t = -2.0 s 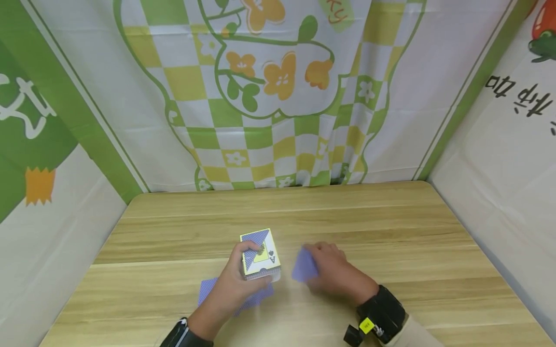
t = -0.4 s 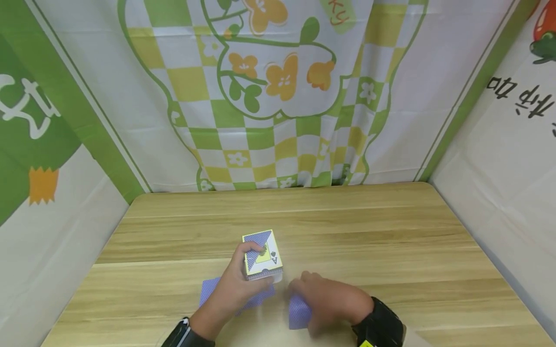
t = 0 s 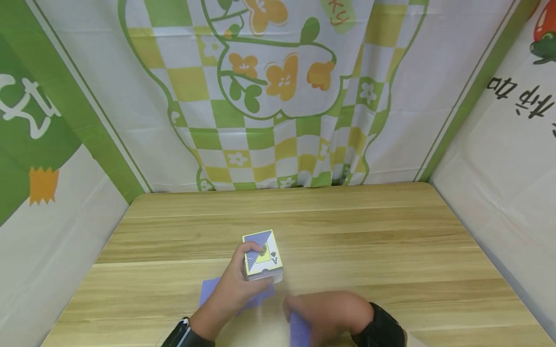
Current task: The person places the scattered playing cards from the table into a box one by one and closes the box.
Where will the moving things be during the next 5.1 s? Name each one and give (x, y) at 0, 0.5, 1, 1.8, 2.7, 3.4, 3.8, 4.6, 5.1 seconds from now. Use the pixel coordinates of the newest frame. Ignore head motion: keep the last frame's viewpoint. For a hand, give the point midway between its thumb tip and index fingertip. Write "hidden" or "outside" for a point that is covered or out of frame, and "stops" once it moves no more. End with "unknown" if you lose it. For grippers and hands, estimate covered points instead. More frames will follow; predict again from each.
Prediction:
playing card box: (262, 254) (263, 254) (262, 253) (261, 251) (250, 245) (253, 246) (260, 253) (238, 238) (238, 238)
blue-backed playing card: (301, 330) (291, 313) (291, 304) (276, 293) (273, 285) (268, 278) hidden hidden hidden
blue-backed playing card: (211, 292) (211, 292) (211, 292) (211, 292) (211, 292) (211, 292) (211, 292) (211, 292) (230, 306)
left hand: (259, 261) (260, 262) (260, 262) (258, 261) (246, 258) (250, 257) (258, 261) (238, 245) (237, 246)
right hand: (291, 332) (291, 304) (285, 300) (273, 291) (270, 284) (267, 278) (276, 266) (234, 282) (232, 297)

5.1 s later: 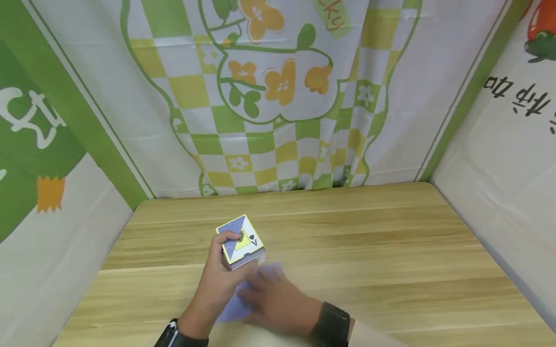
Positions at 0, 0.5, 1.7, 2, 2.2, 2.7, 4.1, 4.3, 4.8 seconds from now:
playing card box: (240, 241) (243, 243) (250, 246) (251, 246) (252, 247) (253, 248) (253, 246) (255, 247) (257, 250)
blue-backed playing card: (233, 308) (287, 284) (303, 282) (299, 276) (300, 270) (304, 257) (280, 275) (279, 272) (301, 270)
left hand: (239, 249) (243, 250) (249, 254) (249, 254) (250, 254) (252, 255) (252, 255) (254, 257) (254, 260)
right hand: (235, 300) (281, 286) (295, 279) (294, 271) (294, 268) (295, 253) (280, 284) (277, 281) (272, 279)

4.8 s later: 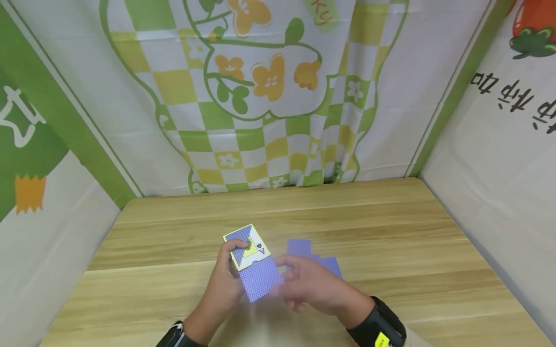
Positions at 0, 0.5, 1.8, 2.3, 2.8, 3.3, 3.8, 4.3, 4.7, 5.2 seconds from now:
blue-backed playing card: (330, 268) (330, 268) (330, 268) (336, 279) (332, 278) (328, 281) (332, 279) (337, 280) (343, 276) (351, 259)
right hand: (261, 277) (268, 272) (306, 241) (311, 249) (313, 271) (315, 275) (315, 274) (318, 270) (329, 268) (329, 248)

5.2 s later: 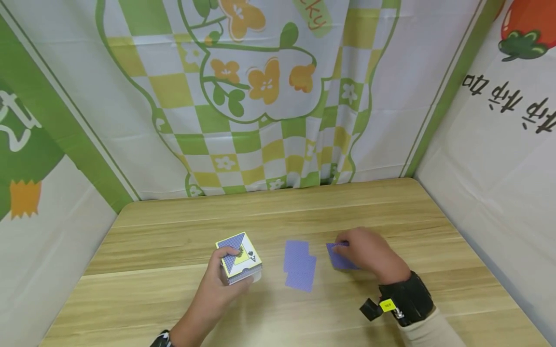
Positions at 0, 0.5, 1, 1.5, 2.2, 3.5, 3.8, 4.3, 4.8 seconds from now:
playing card box: (238, 256) (240, 257) (242, 254) (245, 253) (250, 254) (255, 259) stops
blue-backed playing card: (343, 256) (331, 256) (302, 279) (277, 297) (266, 296) hidden hidden hidden hidden
left hand: (239, 263) (240, 263) (242, 262) (245, 260) (247, 266) (255, 268) stops
right hand: (326, 248) (314, 237) (289, 257) (272, 281) (263, 286) (274, 273) (290, 251) (288, 252) (287, 255)

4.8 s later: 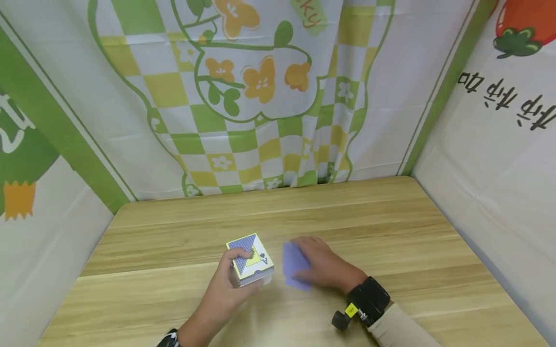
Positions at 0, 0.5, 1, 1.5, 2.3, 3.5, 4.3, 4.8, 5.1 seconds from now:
blue-backed playing card: (295, 258) (297, 267) (300, 282) (302, 282) (310, 246) (281, 283) (264, 297) (258, 288) (256, 284)
blue-backed playing card: (298, 280) (303, 290) (309, 303) (308, 298) stops
left hand: (249, 266) (249, 267) (250, 268) (250, 269) (249, 269) (242, 265) (242, 267) (239, 266) (238, 265)
right hand: (284, 254) (287, 261) (290, 276) (293, 279) (300, 243) (279, 275) (262, 286) (257, 288) (255, 284)

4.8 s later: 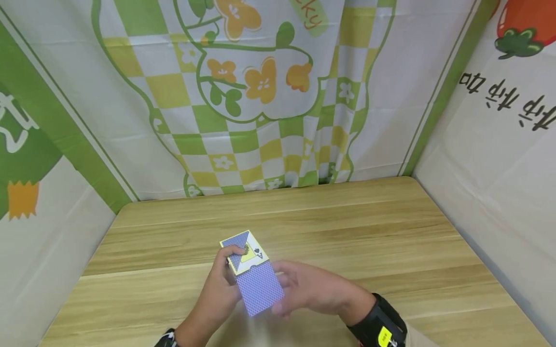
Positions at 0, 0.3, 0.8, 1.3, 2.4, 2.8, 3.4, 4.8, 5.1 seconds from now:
playing card box: (244, 253) (243, 253) (245, 254) (251, 259) (249, 260) (250, 260) stops
blue-backed playing card: (309, 297) (309, 297) (309, 297) (309, 297) (309, 297) (299, 291) (301, 289) (305, 274) (303, 272)
left hand: (240, 265) (239, 265) (239, 268) (250, 268) stops
right hand: (258, 288) (256, 284) (265, 278) (268, 269) (303, 278) (293, 281) (297, 283) (300, 272) (298, 268)

